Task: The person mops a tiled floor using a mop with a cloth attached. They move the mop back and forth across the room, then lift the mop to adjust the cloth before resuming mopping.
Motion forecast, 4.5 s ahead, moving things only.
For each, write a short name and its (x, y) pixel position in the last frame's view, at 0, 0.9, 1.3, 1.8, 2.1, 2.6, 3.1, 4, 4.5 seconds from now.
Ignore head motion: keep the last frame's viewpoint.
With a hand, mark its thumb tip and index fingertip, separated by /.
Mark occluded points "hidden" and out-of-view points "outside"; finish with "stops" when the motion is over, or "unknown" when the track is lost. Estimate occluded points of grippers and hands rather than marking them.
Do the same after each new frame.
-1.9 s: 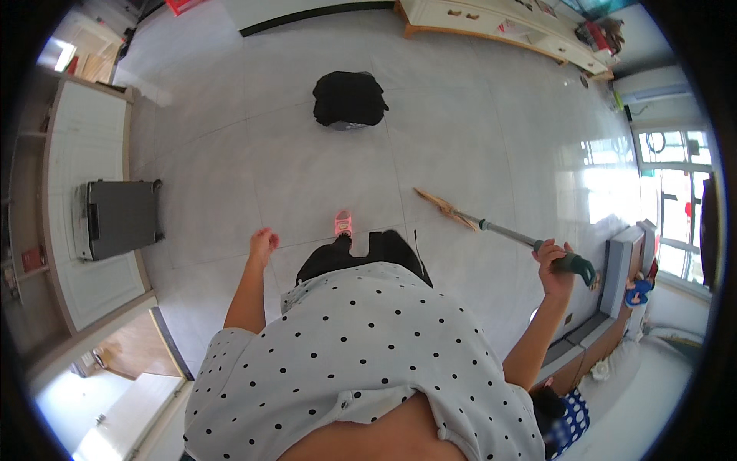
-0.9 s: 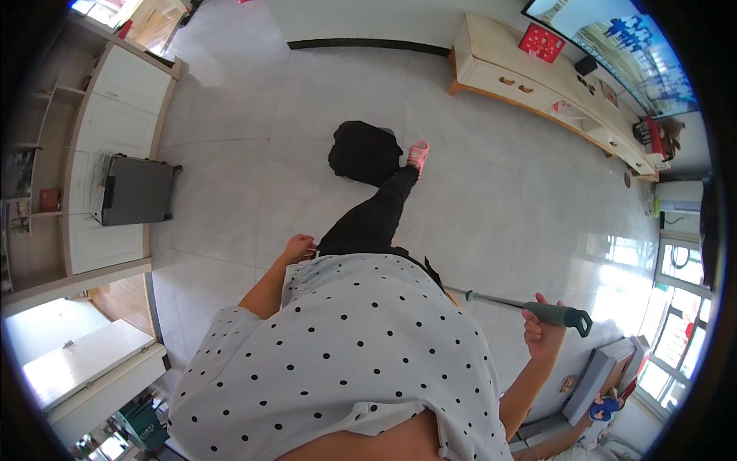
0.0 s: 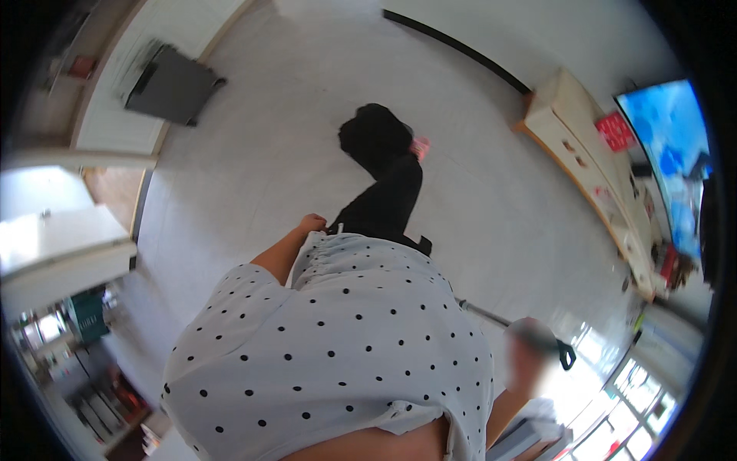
flat mop with green handle and tan cloth: (493, 317) hidden hidden (511, 235) (508, 240) (506, 242) (504, 243) (503, 235) (453, 152)
left hand: (327, 223)/(327, 224) (292, 197)/(296, 198) (316, 237)/(318, 239) (301, 221)/(301, 222) (303, 223)/(303, 223) (291, 234)/(291, 234) (293, 235)/(294, 233) (293, 257)/(294, 257) (313, 187)/(312, 192)
right hand: (528, 340)/(534, 331) (458, 107)/(461, 94) (493, 156)/(499, 142) (558, 207)/(540, 211) (556, 212)/(538, 220) (548, 213)/(534, 218) (548, 211)/(531, 217) (543, 201)/(529, 208) (541, 130)/(518, 178)

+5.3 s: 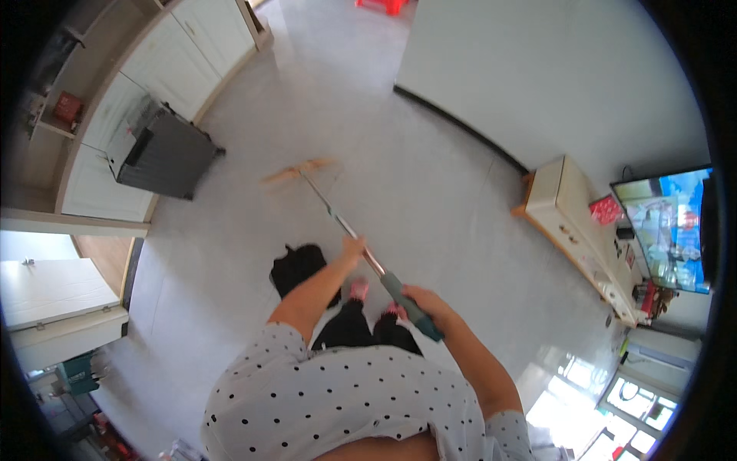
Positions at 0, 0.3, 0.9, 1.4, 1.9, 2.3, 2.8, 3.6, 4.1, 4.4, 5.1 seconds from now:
flat mop with green handle and tan cloth: (347, 228) (335, 236) (448, 298) (438, 214) (424, 126) (437, 141) (469, 162) (483, 195) (489, 213) (503, 196) (521, 199)
left hand: (362, 235)/(364, 242) (352, 254)/(349, 255) (472, 350)/(459, 349) (446, 246)/(442, 249) (416, 141)/(418, 146) (428, 158)/(430, 163) (461, 178)/(461, 185) (471, 216)/(467, 222) (478, 236)/(472, 242) (491, 214)/(484, 221) (502, 216)/(494, 219)
right hand: (403, 294)/(394, 287) (380, 296)/(370, 296) (499, 397)/(489, 396) (481, 286)/(470, 285) (457, 163)/(454, 168) (467, 184)/(461, 186) (501, 212)/(494, 212) (488, 251)/(480, 251) (500, 270)/(487, 265) (511, 242)/(501, 238) (525, 237)/(516, 231)

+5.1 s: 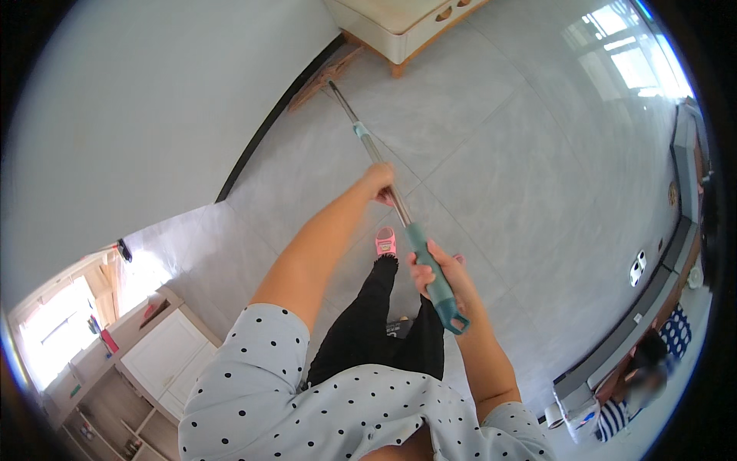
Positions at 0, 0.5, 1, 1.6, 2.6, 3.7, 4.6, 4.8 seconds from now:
flat mop with green handle and tan cloth: (372, 152) (382, 148) (406, 173) (383, 136) (367, 157) (379, 230) (423, 139) (425, 128)
left hand: (396, 173)/(396, 189) (399, 162)/(402, 180) (423, 183)/(423, 199) (396, 145)/(396, 159) (378, 167)/(375, 175) (396, 233)/(389, 247) (407, 111)/(400, 117) (407, 103)/(400, 109)
right hand: (434, 241)/(417, 246) (440, 240)/(421, 244) (487, 263)/(468, 252) (453, 210)/(437, 204) (428, 234)/(414, 242) (451, 369)/(450, 353) (505, 221)/(485, 195) (510, 201)/(490, 184)

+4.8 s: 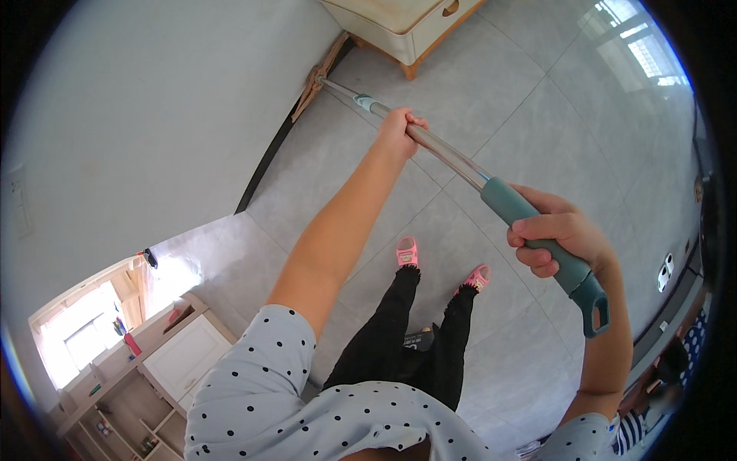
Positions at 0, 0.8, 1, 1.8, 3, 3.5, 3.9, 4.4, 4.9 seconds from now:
flat mop with green handle and tan cloth: (426, 138) (376, 185) (377, 159) (419, 126) (338, 216) (346, 208) (343, 214) (295, 265) (308, 267)
left hand: (411, 109)/(404, 116) (397, 186)/(389, 195) (397, 159)/(388, 167) (393, 95)/(387, 101) (333, 182)/(323, 193) (344, 173)/(334, 183) (338, 176)/(330, 185) (289, 234)/(283, 244) (304, 238)/(298, 245)
right hand: (521, 231)/(499, 205) (477, 321)/(463, 283) (460, 286)/(449, 257) (487, 184)/(479, 180) (383, 298)/(372, 266) (388, 306)/(385, 262) (378, 299)/(374, 263) (325, 325)/(318, 304) (346, 335)/(336, 308)

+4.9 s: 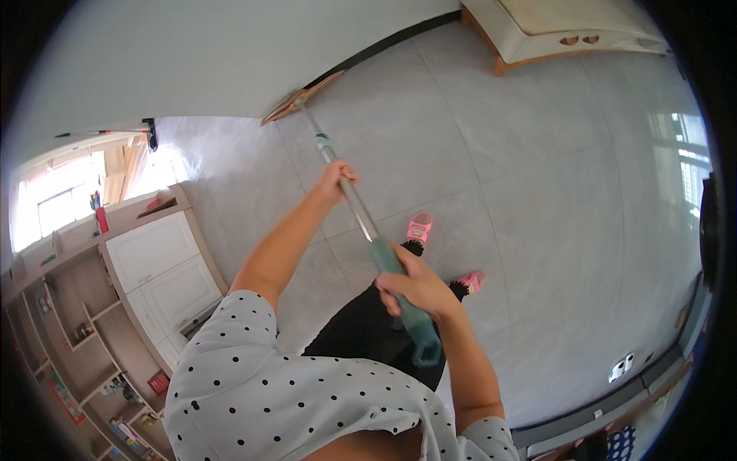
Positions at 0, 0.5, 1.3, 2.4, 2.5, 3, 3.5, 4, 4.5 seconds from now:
flat mop with green handle and tan cloth: (351, 194) (446, 151) (464, 138) (465, 306) (463, 304) (488, 246) (516, 338) (498, 338) (404, 283)
left hand: (348, 165)/(339, 169) (456, 156)/(454, 166) (468, 155)/(467, 163) (465, 323)/(461, 328) (469, 320)/(464, 323) (476, 278)/(473, 282) (515, 373)/(506, 371) (498, 366)/(493, 365) (439, 294)/(435, 302)
right hand: (383, 284)/(374, 249) (487, 298)/(484, 267) (510, 276)/(494, 273) (454, 454)/(444, 439) (458, 447)/(455, 427) (498, 358)/(485, 362) (509, 435)/(497, 441) (495, 441)/(481, 442) (470, 414)/(458, 391)

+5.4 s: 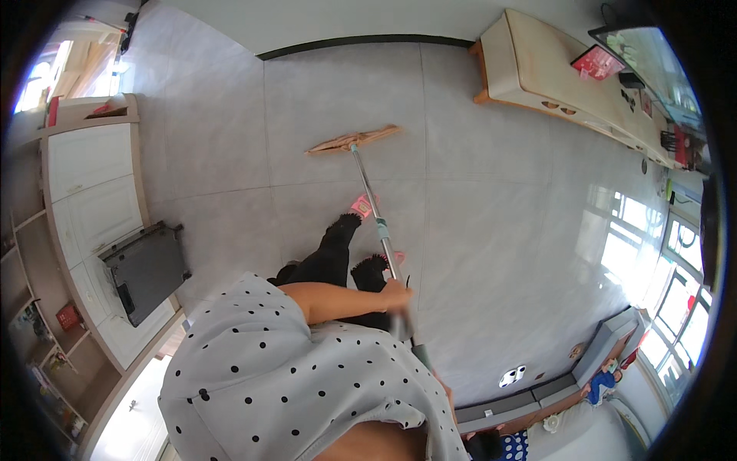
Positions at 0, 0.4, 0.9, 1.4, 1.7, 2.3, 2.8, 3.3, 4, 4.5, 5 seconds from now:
flat mop with green handle and tan cloth: (386, 242) (310, 159) (288, 149) (387, 237) (418, 320) (393, 309) (390, 320) (394, 345) (406, 355) (418, 343) (436, 387)
left hand: (409, 289)/(396, 292) (334, 174)/(333, 189) (321, 159)/(324, 171) (408, 276)/(405, 286) (409, 366)/(407, 369) (403, 320)/(400, 323) (385, 355)/(386, 354) (400, 362)/(398, 364) (406, 369)/(400, 371) (410, 352)/(406, 353) (434, 414)/(427, 414)
right hand: (439, 364)/(429, 355) (377, 246)/(363, 238) (363, 201)/(352, 206) (431, 351)/(418, 352) (425, 424)/(415, 422) (414, 396)/(405, 387) (404, 418)/(393, 417) (411, 434)/(403, 428) (417, 428)/(407, 420) (429, 415)/(420, 415) (431, 460)/(422, 459)

